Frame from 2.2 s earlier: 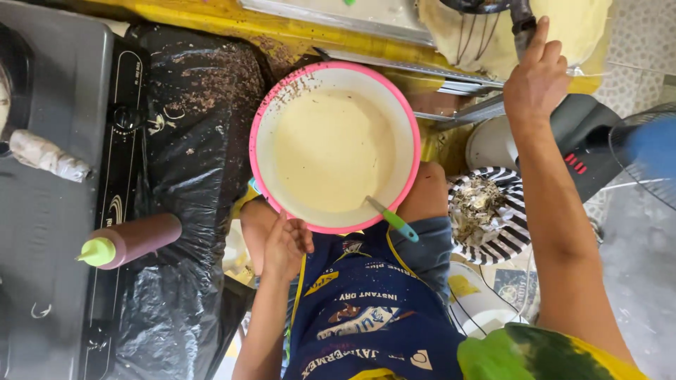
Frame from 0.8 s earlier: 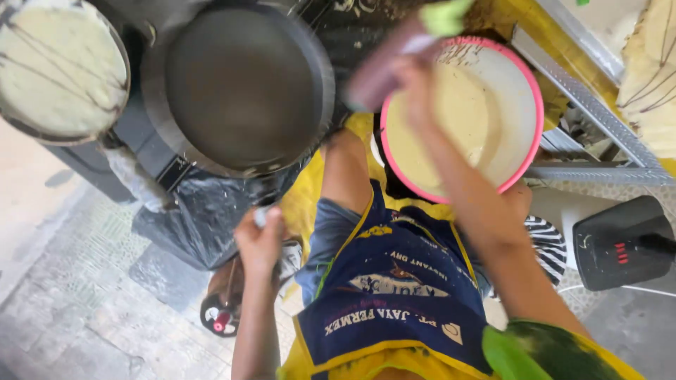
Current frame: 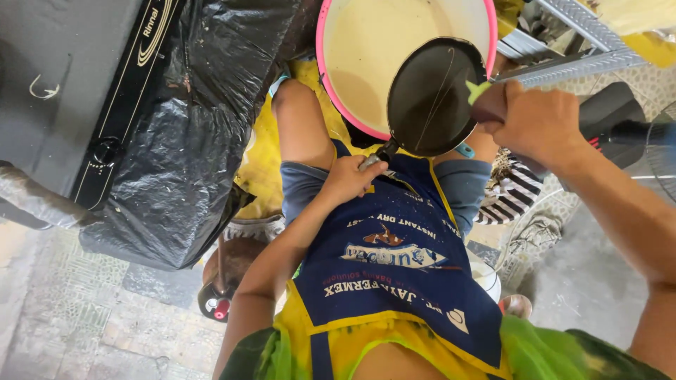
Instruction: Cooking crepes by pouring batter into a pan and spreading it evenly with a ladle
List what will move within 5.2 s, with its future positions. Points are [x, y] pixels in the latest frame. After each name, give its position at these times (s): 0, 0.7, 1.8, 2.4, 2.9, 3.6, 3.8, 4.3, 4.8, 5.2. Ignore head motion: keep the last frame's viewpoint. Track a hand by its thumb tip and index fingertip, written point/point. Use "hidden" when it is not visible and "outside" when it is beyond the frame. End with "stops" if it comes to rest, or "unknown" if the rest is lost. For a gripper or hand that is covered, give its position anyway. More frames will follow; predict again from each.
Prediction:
black crepe pan with wrapped handle: [436, 97] [71, 87] [387, 61] [390, 43] [378, 31] [421, 72] [442, 69] [464, 64] [464, 52] [443, 67]
chocolate sauce squeeze bottle with green cap: [507, 118] [271, 4] [204, 11] stops
ladle with green handle: hidden hidden [491, 101] [448, 77] [460, 42] [460, 66] [466, 64] [486, 60] [451, 112] [432, 120]
left hand: [385, 164]/[367, 179] [227, 204]/[236, 215] [335, 130]/[316, 130] [342, 98]/[330, 123] [345, 124]/[354, 136] [383, 114]/[368, 129] [385, 130]/[369, 141] [390, 134]/[377, 146] [366, 125]/[350, 104] [354, 131]/[344, 120]
right hand: [472, 140]/[503, 121] [254, 32]/outside [538, 121]/[531, 110] [513, 130]/[504, 96] [519, 105]/[517, 68] [497, 128]/[504, 102] [499, 133]/[510, 105] [516, 125]/[531, 100] [473, 136]/[472, 126] [447, 144]/[442, 132]

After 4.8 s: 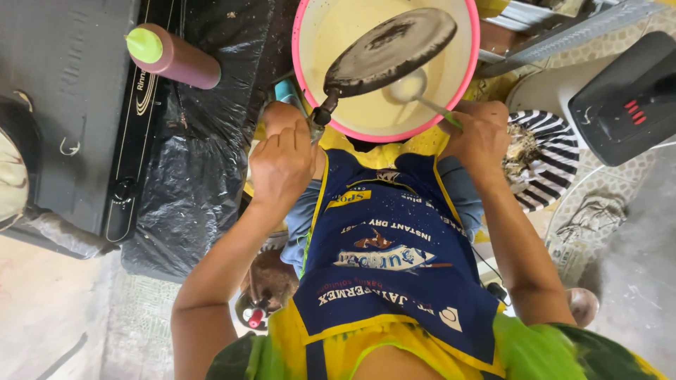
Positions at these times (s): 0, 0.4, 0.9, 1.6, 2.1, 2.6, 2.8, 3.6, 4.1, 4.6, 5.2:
black crepe pan with wrapped handle: [391, 52] [388, 67] [360, 66] [352, 67] [320, 78] [171, 57] [2, 151] outside stops
black crepe pan with wrapped handle: [11, 177] [11, 177] [11, 177] [11, 177] [11, 177] outside outside outside outside outside outside
ladle with green handle: [431, 104] [418, 115] [416, 123] [417, 127] hidden hidden hidden [425, 132] stops
left hand: [319, 137]/[301, 120] [320, 143]/[310, 134] [319, 147]/[319, 149] [319, 141]/[318, 145] [304, 148]/[301, 151] [208, 187]/[221, 195] [107, 216]/[131, 217] [190, 221]/[211, 226] [262, 170]/[277, 180] [325, 150]/[321, 145] [347, 10]/outside
right hand: [457, 126]/[456, 115] [438, 137]/[431, 126] [430, 133]/[438, 125] [412, 136]/[437, 133] [229, 196]/[220, 188] outside outside [546, 48]/[550, 37] outside outside outside/[339, 9]

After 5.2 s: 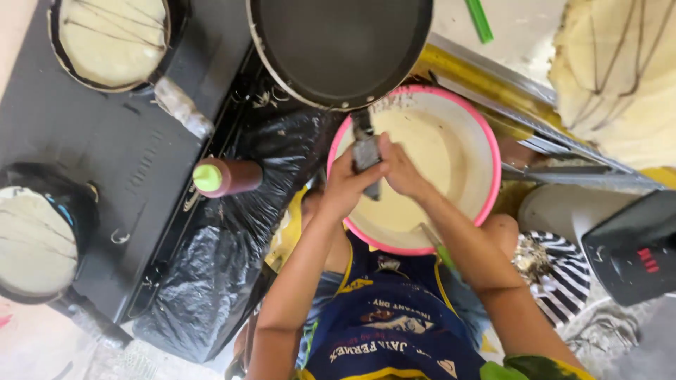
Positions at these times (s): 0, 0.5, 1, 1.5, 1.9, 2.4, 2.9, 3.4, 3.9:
black crepe pan with wrapped handle: [340, 37] [332, 62] [455, 146] [581, 336] [560, 335] [552, 291] [572, 282] [582, 296] [592, 302]
green spatula: [478, 19] [516, 150] [545, 253] [568, 336] [553, 324] [568, 323] [578, 340] [585, 312] [600, 327]
left hand: [386, 165]/[373, 145] [344, 170]/[339, 183] [420, 235]/[410, 243] [523, 353]/[505, 346] [517, 351]/[498, 344] [507, 318]/[489, 311] [518, 312]/[499, 306] [530, 335]/[502, 313] [539, 345]/[507, 318]

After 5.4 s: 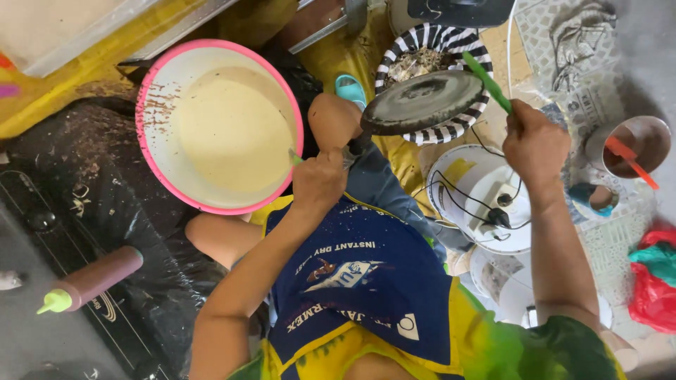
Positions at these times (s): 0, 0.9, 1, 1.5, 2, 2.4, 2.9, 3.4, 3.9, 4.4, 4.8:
black crepe pan with wrapped handle: [423, 102] [58, 323] [52, 374] [59, 321] [62, 312] [61, 304] [59, 329] stops
black crepe pan with wrapped handle: [8, 280] [8, 280] [8, 280] [8, 280] [8, 280] outside outside outside outside [14, 269] [22, 303]
green spatula: [490, 84] [409, 40] [358, 47] [107, 175] [120, 182] [87, 177] [87, 177] [87, 177] [87, 177] [90, 172] [92, 168]
left hand: [339, 163]/[332, 161] [108, 366]/[128, 359] outside [87, 360]/[109, 351] [81, 354]/[104, 346] [75, 360]/[99, 334] [196, 314]/[216, 299] [212, 243]/[232, 248] [221, 219]/[232, 221] [145, 275]/[126, 267] [132, 312]/[130, 310]
right hand: [508, 119]/[504, 106] [405, 78]/[409, 85] [352, 94]/[356, 99] [119, 200]/[102, 178] [47, 213]/[44, 202] outside [106, 165]/[96, 158] outside outside [150, 226]/[164, 230] [128, 174]/[100, 160]

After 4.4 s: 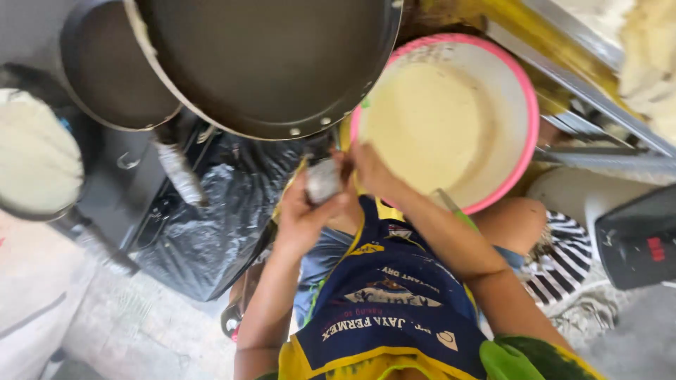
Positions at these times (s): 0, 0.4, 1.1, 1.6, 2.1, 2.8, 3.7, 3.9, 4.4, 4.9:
black crepe pan with wrapped handle: [264, 44] [201, 58] [597, 279] [571, 305] [596, 294] [607, 282] [613, 305] [633, 319] [645, 322] [637, 314]
green spatula: [343, 24] [348, 25] [575, 287] [580, 322] [565, 311] [613, 331] outside outside outside outside
left hand: [359, 200]/[340, 166] [282, 192]/[276, 185] [513, 305]/[492, 295] [521, 319]/[497, 298] [531, 309]/[509, 291] [534, 296]/[511, 273] [534, 299]/[524, 276] [542, 288]/[541, 275] [572, 281]/[570, 274] [577, 275]/[565, 271]
right hand: [359, 142]/[349, 149] [355, 61]/[359, 26] [532, 296]/[548, 285] [542, 321]/[550, 315] [537, 301]/[538, 297] [559, 316]/[571, 314] [636, 367]/[650, 358] [652, 379]/[659, 370] [612, 365]/[628, 356] [594, 347]/[605, 339]

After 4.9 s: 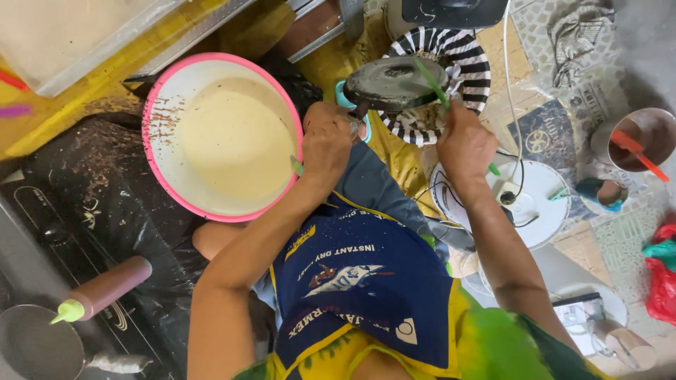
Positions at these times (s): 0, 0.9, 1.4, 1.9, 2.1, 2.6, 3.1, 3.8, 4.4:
black crepe pan with wrapped handle: [395, 83] [447, 109] [403, 39] [409, 84] [384, 88] [37, 352] [62, 355] [61, 343] [61, 343]
green spatula: [437, 91] [506, 58] [520, 75] [452, 48] [445, 74] [364, 53] [179, 201] [117, 228] [117, 228]
left hand: [337, 118]/[335, 123] [342, 154]/[340, 134] [353, 147]/[365, 156] [345, 181]/[357, 201] [320, 204]/[335, 227] outside/[111, 371] outside/[103, 378] outside outside
right hand: [440, 125]/[438, 110] [494, 92]/[498, 88] [493, 107]/[489, 105] [461, 59]/[460, 55] [453, 101]/[455, 89] [379, 82]/[384, 85] [186, 216]/[174, 203] [197, 358]/[173, 361] outside

